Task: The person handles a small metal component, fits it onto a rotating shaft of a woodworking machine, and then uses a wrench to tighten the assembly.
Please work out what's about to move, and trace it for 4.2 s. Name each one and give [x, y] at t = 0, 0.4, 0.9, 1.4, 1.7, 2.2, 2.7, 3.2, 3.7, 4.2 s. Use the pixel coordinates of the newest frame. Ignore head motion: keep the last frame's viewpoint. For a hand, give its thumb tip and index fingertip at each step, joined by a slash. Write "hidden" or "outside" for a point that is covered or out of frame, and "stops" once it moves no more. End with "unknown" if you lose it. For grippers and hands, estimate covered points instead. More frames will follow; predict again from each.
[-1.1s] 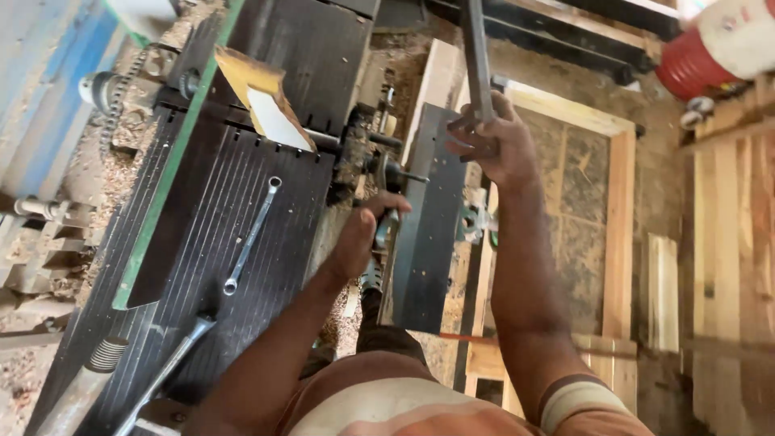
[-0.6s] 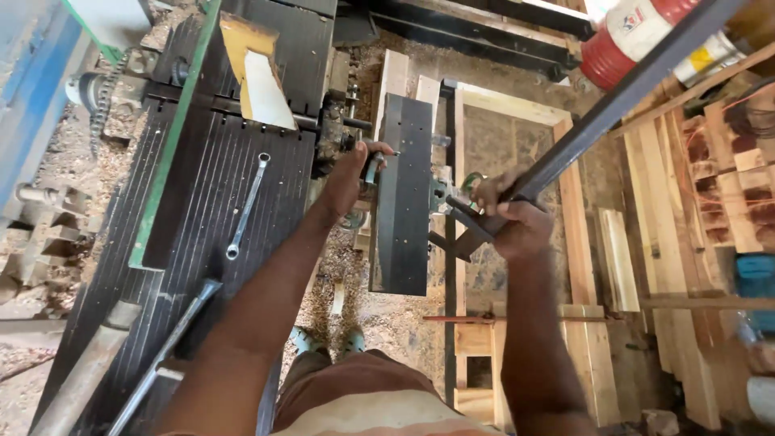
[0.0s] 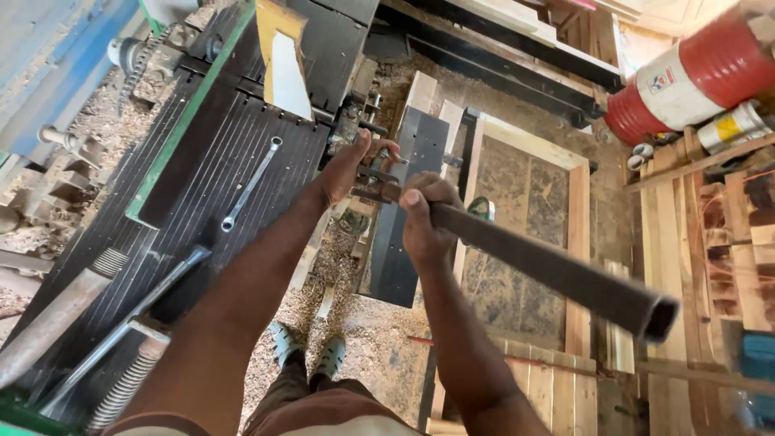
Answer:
long square steel lever bar: [509, 248] [408, 287] [346, 269] [414, 336] [426, 293] [368, 304] [355, 332] [346, 325] [343, 367] [340, 322]
steel wrench: [377, 162] hidden hidden hidden [444, 228] [383, 219] [371, 240] [360, 225] [366, 267] [355, 198]
left hand: [362, 129]/[397, 153] [379, 155]/[394, 149] [384, 156]/[397, 148] [365, 368]/[408, 325] outside/[438, 435] [335, 375]/[316, 383] [326, 409]/[311, 426] [300, 404]/[296, 412] [327, 392]/[311, 351] [356, 378]/[326, 330]
right hand: [411, 194]/[420, 207] [348, 224]/[370, 223] outside/[362, 401] outside/[368, 415] [380, 430]/[372, 396] outside/[331, 418] outside [325, 425]/outside outside/[332, 431] outside/[313, 426]

